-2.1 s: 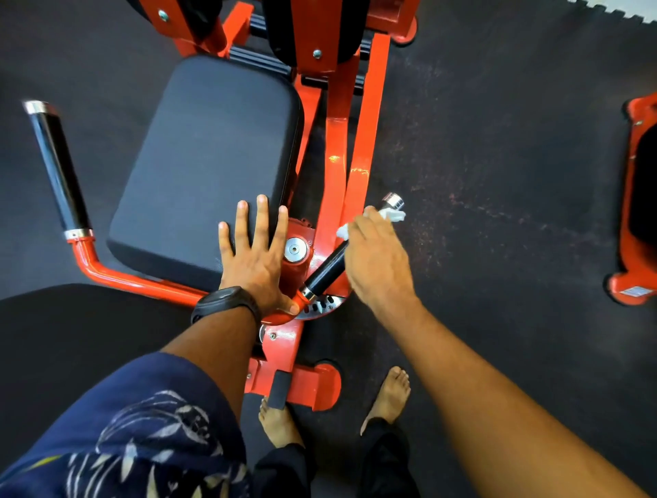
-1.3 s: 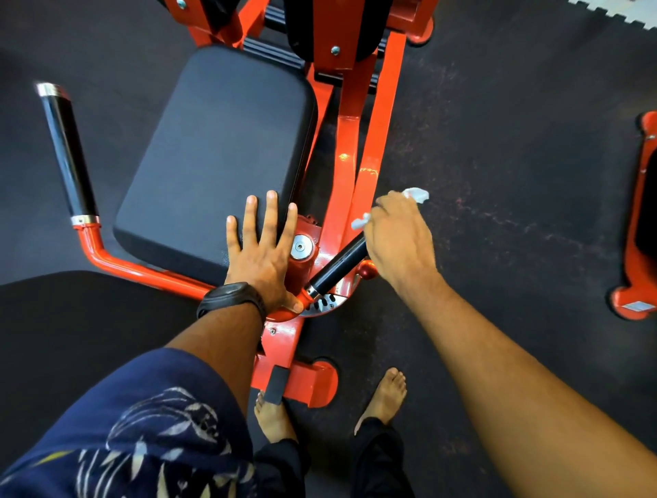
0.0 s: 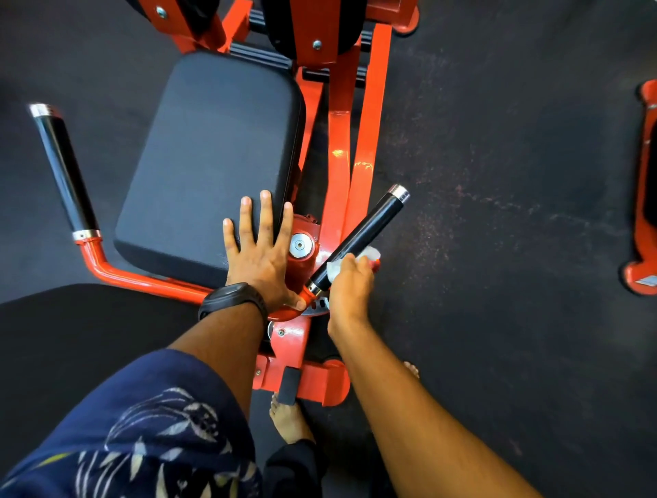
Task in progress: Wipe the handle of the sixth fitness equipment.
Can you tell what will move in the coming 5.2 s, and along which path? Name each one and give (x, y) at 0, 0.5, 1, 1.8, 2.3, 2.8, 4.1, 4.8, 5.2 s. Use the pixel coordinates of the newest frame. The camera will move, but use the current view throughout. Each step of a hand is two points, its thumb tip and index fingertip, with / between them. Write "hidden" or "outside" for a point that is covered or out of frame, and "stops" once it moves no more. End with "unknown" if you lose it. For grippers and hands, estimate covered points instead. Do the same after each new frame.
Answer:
white cleaning wipe: (355, 262) (334, 253) (348, 233) (379, 205) (380, 198) (372, 239) (396, 209) hidden hidden
left hand: (310, 305)/(282, 201) (310, 302)/(283, 203) (311, 302)/(283, 201) (310, 306)/(281, 202) (309, 307)/(281, 201) (310, 303)/(283, 202) (416, 285)/(381, 174) unknown
right hand: (351, 255)/(340, 258) (333, 284)/(328, 251) (329, 262)/(333, 259) (377, 236)/(350, 200) (389, 226)/(377, 200) (372, 247)/(379, 228) (428, 224)/(412, 193) unknown

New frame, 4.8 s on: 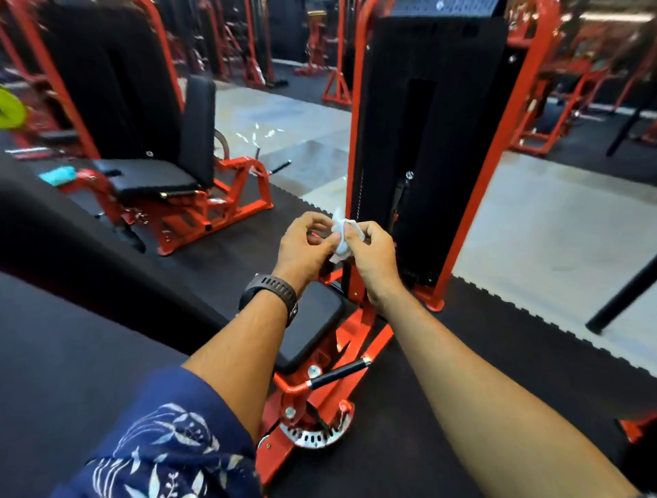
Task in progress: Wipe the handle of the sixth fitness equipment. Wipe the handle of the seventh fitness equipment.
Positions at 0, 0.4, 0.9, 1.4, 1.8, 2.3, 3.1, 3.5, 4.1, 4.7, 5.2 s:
white cleaning wipe: (343, 235) (220, 227) outside hidden hidden hidden hidden hidden hidden hidden hidden
left hand: (341, 237)/(332, 225) (206, 225)/(210, 224) outside unknown
right hand: (346, 225)/(344, 235) (223, 207)/(228, 222) unknown

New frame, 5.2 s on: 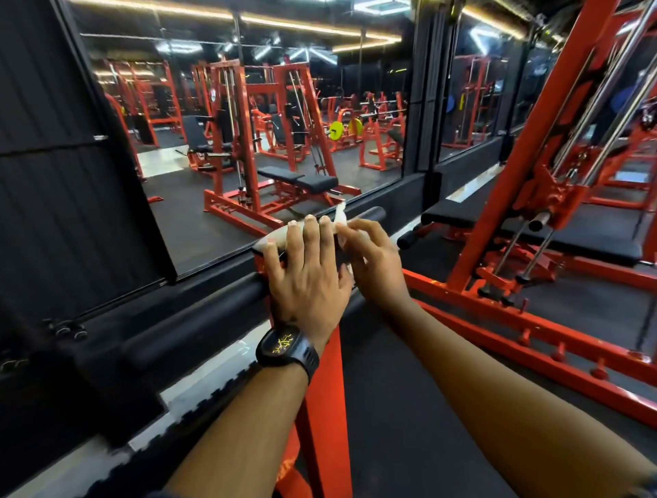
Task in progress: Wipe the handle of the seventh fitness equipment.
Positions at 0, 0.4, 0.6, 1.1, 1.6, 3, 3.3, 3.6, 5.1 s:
white cleaning wipe: (341, 217) (339, 211) (330, 223) (332, 211) (329, 221) hidden hidden hidden (376, 228)
left hand: (340, 262)/(318, 220) (331, 261)/(315, 220) (329, 261)/(314, 221) (327, 262)/(313, 222) (329, 263)/(313, 221) (327, 264)/(305, 223) stops
right hand: (342, 247)/(337, 233) (361, 240)/(346, 217) (351, 246)/(338, 226) (355, 233)/(340, 212) (350, 245)/(337, 218) (339, 235)/(323, 228) (352, 229)/(333, 219) (358, 226)/(341, 210) (367, 226)/(371, 223)

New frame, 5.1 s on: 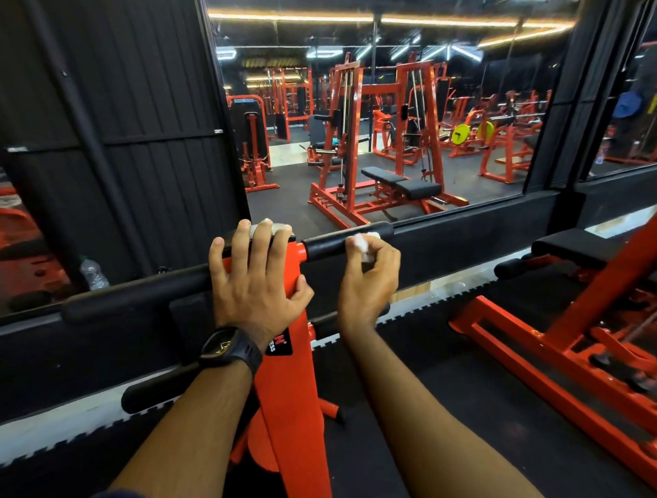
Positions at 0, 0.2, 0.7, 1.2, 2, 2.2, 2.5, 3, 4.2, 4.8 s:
white cleaning wipe: (364, 245) (374, 242) (351, 231) (353, 221) (317, 238) (331, 235) (329, 225) (346, 236) (374, 236) (367, 250)
right hand: (354, 241)/(360, 239) (367, 250)/(374, 231) (359, 247)/(348, 226) (365, 222)/(355, 217) (335, 248)/(322, 229) (341, 238)/(331, 222) (346, 230)/(330, 199) (361, 242)/(336, 210) (372, 242)/(374, 234) (372, 248)/(380, 241)

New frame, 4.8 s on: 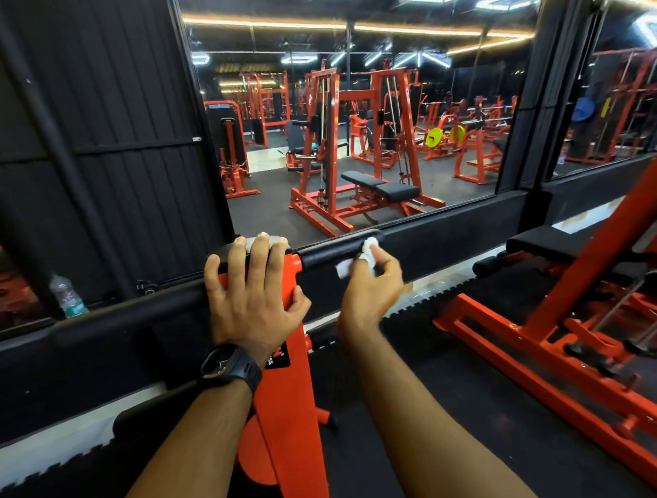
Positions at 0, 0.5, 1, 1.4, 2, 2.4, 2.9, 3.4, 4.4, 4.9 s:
white cleaning wipe: (360, 258) (335, 248) (326, 232) (337, 231) (354, 229) (361, 233) (354, 263) (335, 271) (324, 231) (354, 231)
right hand: (365, 256)/(373, 248) (337, 256)/(336, 248) (339, 261)/(324, 233) (324, 246)/(305, 239) (363, 237)/(350, 221) (365, 241)/(357, 226) (363, 259)/(370, 253) (332, 269)/(338, 266) (329, 277)/(322, 243) (356, 244)/(350, 222)

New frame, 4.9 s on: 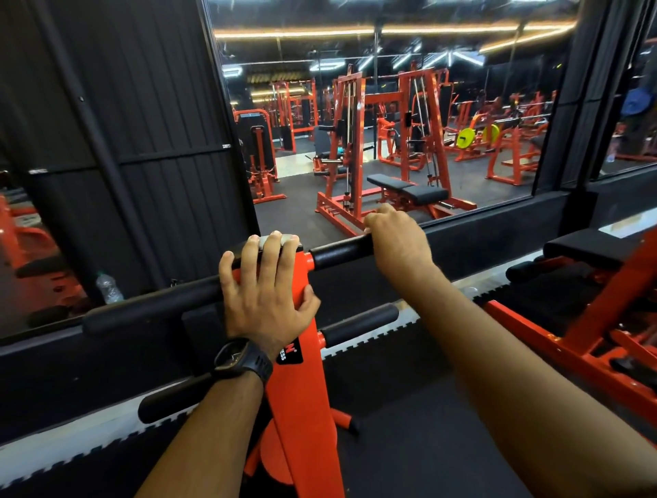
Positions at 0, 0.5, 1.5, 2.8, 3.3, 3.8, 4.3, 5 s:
white cleaning wipe: (368, 230) (388, 252) (345, 323) (365, 309) (357, 302) (366, 325) (373, 332) (379, 336)
right hand: (370, 243)/(364, 222) (386, 269)/(387, 252) (328, 340)/(334, 342) (339, 337)/(324, 335) (368, 324)/(360, 313) (360, 331)/(359, 322) (359, 334)/(368, 325) (368, 334)/(363, 337)

